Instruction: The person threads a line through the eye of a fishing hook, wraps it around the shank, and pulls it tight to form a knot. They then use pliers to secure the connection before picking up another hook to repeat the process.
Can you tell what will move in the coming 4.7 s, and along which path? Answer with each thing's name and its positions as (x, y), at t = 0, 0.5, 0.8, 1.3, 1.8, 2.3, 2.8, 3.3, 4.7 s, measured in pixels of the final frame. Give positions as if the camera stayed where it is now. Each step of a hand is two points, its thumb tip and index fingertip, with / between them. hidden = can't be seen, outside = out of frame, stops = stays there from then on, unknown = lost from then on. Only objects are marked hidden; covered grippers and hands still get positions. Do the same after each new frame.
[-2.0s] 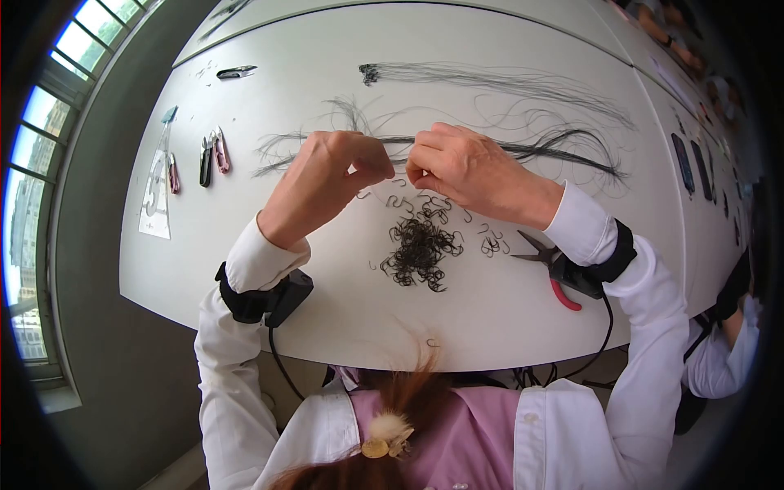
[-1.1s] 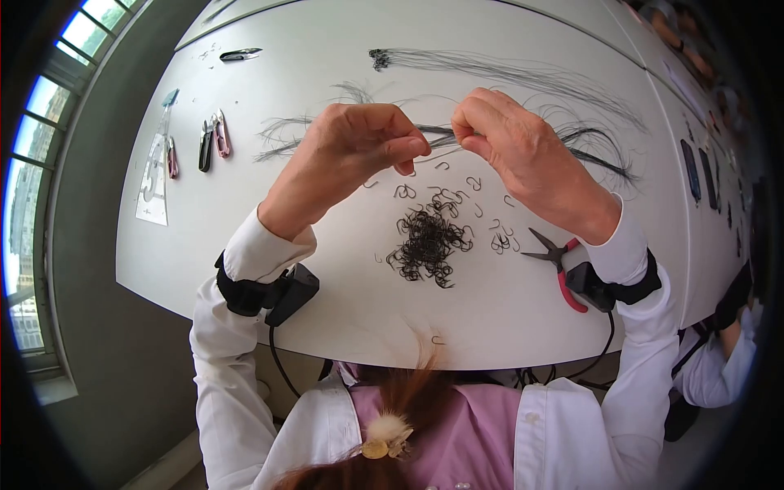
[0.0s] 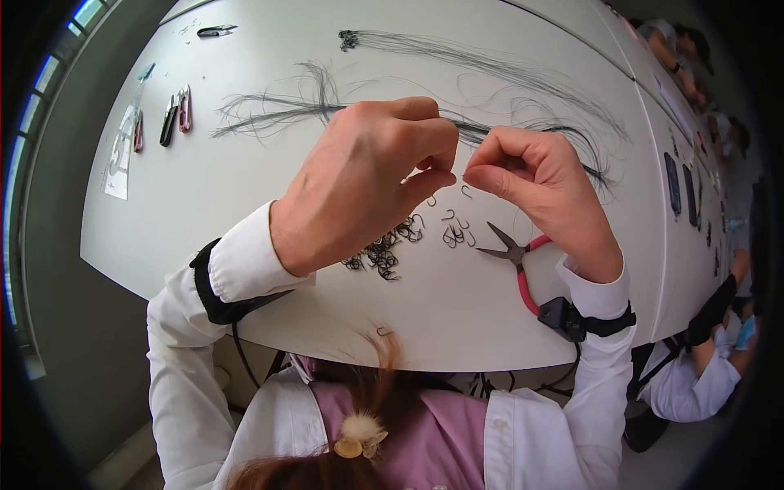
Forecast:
small dark fishing hook: hidden hidden hidden (446, 191) (465, 154) (477, 190) (448, 105) (493, 151) (497, 163)
thin strand of fishing line: (462, 178) (481, 171) (482, 177) (467, 185) (477, 162) (483, 189) (446, 216) (502, 142) (500, 163)
left hand: (441, 180)/(433, 162) (412, 226)/(422, 215) (406, 231)/(410, 226) (440, 193)/(434, 190) (454, 158)/(445, 151) (476, 197)/(470, 201) (438, 98)/(449, 123) (482, 144)/(477, 163) (491, 158)/(479, 180)
right hand: (471, 172)/(476, 177) (488, 167)/(495, 169) (489, 174)/(499, 173) (478, 181)/(485, 181) (487, 165)/(491, 164) (498, 184)/(508, 182) (455, 224)/(458, 209) (506, 138)/(504, 127) (519, 168)/(526, 154)

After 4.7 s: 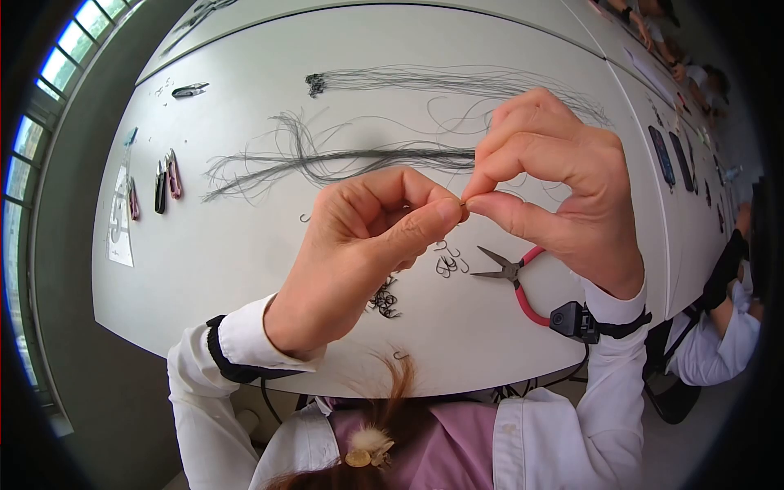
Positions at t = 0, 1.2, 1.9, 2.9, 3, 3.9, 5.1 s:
small dark fishing hook: (462, 205) (463, 209) (451, 186) (434, 197) (433, 195) (444, 205) (451, 211)
thin strand of fishing line: (466, 203) (467, 209) (457, 191) (533, 178) (531, 190) (477, 200) (469, 210)
left hand: (454, 203)/(447, 224) (452, 206)/(441, 226) (431, 191)/(424, 207) (424, 201)/(415, 213) (421, 197)/(411, 210) (422, 220)/(407, 226) (421, 225)/(416, 223)
right hand: (487, 202)/(489, 190) (485, 217)/(480, 192) (442, 213)/(417, 192) (707, 79)/(693, 60) (701, 71)/(683, 41) (506, 213)/(513, 181) (511, 219)/(511, 199)

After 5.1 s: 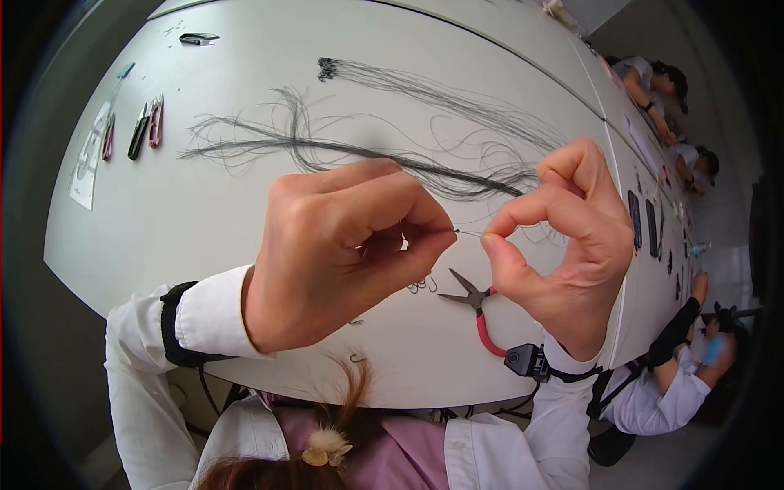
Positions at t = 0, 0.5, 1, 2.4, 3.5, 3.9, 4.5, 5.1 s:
small dark fishing hook: (456, 232) (455, 236) (457, 237) (448, 235) (449, 239) (458, 249) (444, 236) (464, 290)
thin strand of fishing line: (473, 234) (466, 230) (462, 236) (472, 231) (479, 238) (468, 235) (456, 268) (466, 253)
left hand: (421, 238)/(419, 235) (415, 245)/(425, 241) (421, 246)/(423, 242) (413, 242)/(416, 241) (414, 245)/(418, 244) (428, 264)/(415, 263) (404, 244)/(418, 242) (421, 292)/(439, 291)
right hand: (507, 251)/(516, 233) (495, 247)/(498, 220) (470, 251)/(480, 227) (498, 239)/(501, 220) (505, 239)/(513, 225) (474, 227)/(481, 213) (484, 306)/(483, 297) (485, 224)/(493, 214)

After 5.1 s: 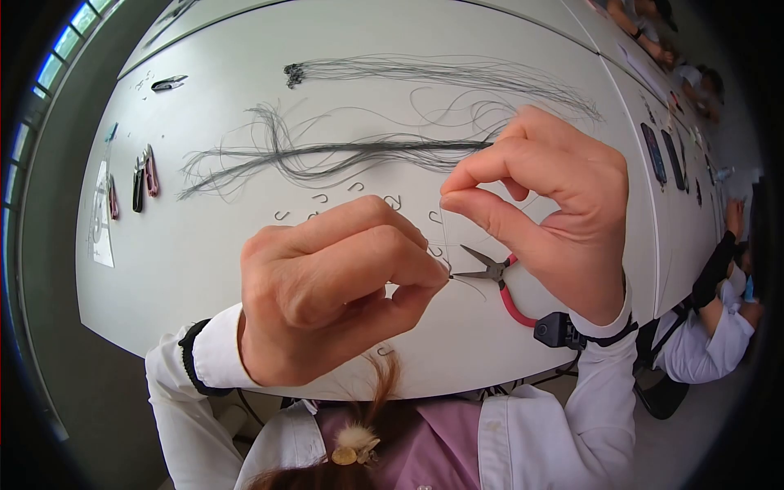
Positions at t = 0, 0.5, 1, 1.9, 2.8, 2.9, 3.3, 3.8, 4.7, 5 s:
small dark fishing hook: (450, 276) (436, 273) (399, 227) (403, 210) (420, 236) (422, 238) (430, 244) (427, 236) (416, 220) (420, 221)
thin strand of fishing line: (445, 235) (405, 277) (442, 234) (407, 225) (420, 243) (420, 240) (423, 230) (432, 232) (425, 219) (426, 219)
left hand: (406, 285)/(418, 283) (404, 281)/(403, 276) (385, 244)/(370, 237) (378, 226)/(369, 226) (383, 251)/(378, 248) (384, 255)/(379, 253) (389, 248)/(386, 256) (393, 248)/(391, 249) (399, 235)/(388, 233) (393, 236)/(393, 235)
right hand: (464, 197)/(465, 185) (423, 276)/(418, 263) (406, 269)/(375, 184) (457, 244)/(439, 230) (458, 264)/(427, 238) (454, 247)/(431, 219) (441, 214)/(441, 209) (440, 225)/(443, 223) (430, 217)/(434, 225) (430, 214)/(439, 224)

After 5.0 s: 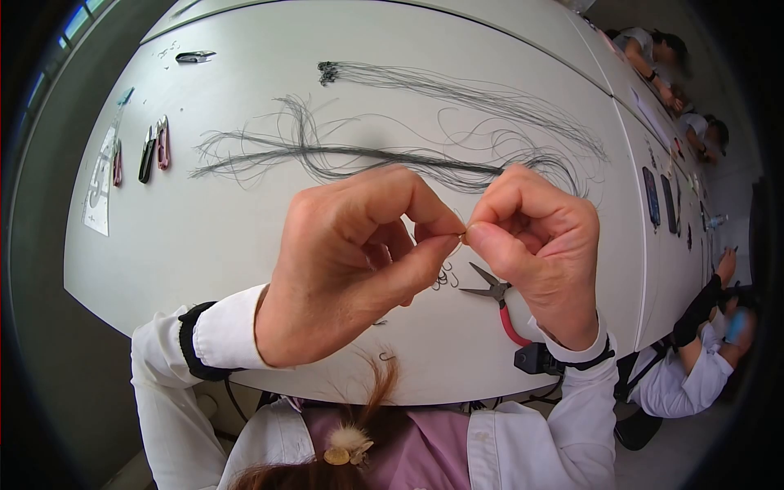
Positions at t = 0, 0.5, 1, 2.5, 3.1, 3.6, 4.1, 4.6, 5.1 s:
small dark fishing hook: (462, 235) (434, 205) (444, 221) (470, 268) (460, 256) (453, 241) (443, 232) (430, 210) (444, 231)
thin strand of fishing line: (467, 234) (440, 224) (438, 243) (469, 251) (479, 284) (460, 239) (449, 233) (423, 234) (451, 258)
left hand: (434, 245)/(436, 244) (423, 208)/(410, 212) (413, 232)/(408, 230) (440, 275)/(430, 276) (429, 266)/(428, 258) (423, 250)/(421, 247) (435, 234)/(418, 243) (418, 209)/(406, 216) (417, 238)/(407, 239)
right hand: (470, 230)/(477, 240) (437, 258)/(447, 246) (458, 276)/(442, 270) (488, 232)/(492, 222) (443, 269)/(443, 249) (477, 256)/(468, 237) (457, 245)/(467, 228) (446, 270)/(451, 266) (480, 285)/(470, 275)

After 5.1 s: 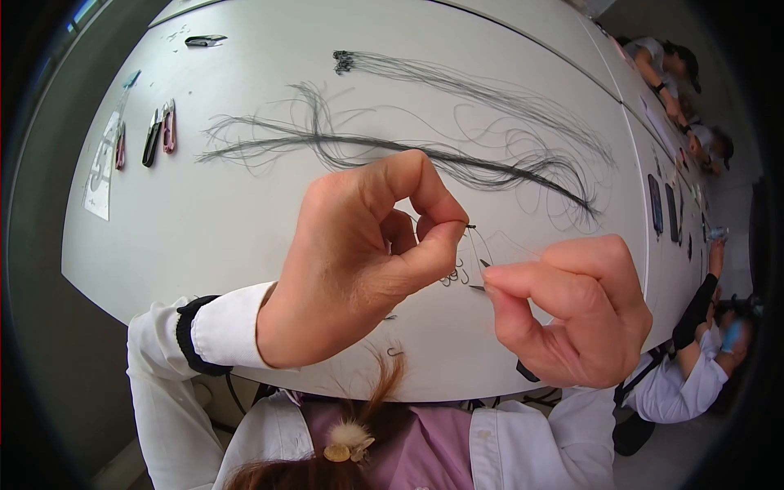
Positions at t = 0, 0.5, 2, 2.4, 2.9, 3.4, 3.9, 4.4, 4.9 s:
small dark fishing hook: (469, 227) (488, 270) (478, 248) (485, 263) (489, 264) (475, 237) (473, 227) (477, 232) (462, 224)
thin strand of fishing line: (477, 254) (505, 238) (486, 268) (503, 249) (485, 241) (488, 266) (478, 228) (481, 231) (470, 228)
left hand: (441, 232)/(432, 233) (455, 274)/(449, 277) (444, 249)/(439, 254) (453, 266)/(444, 271) (448, 265)/(444, 271) (453, 240)/(446, 235) (442, 228)/(439, 225) (468, 246)/(449, 241) (442, 232)/(427, 236)
right hand: (502, 282)/(499, 271) (529, 214)/(540, 204) (505, 288)/(506, 279) (528, 240)/(540, 227) (500, 219)/(503, 208) (466, 257)/(467, 238) (491, 250)/(495, 223) (499, 235)/(509, 227) (488, 241)/(486, 228)

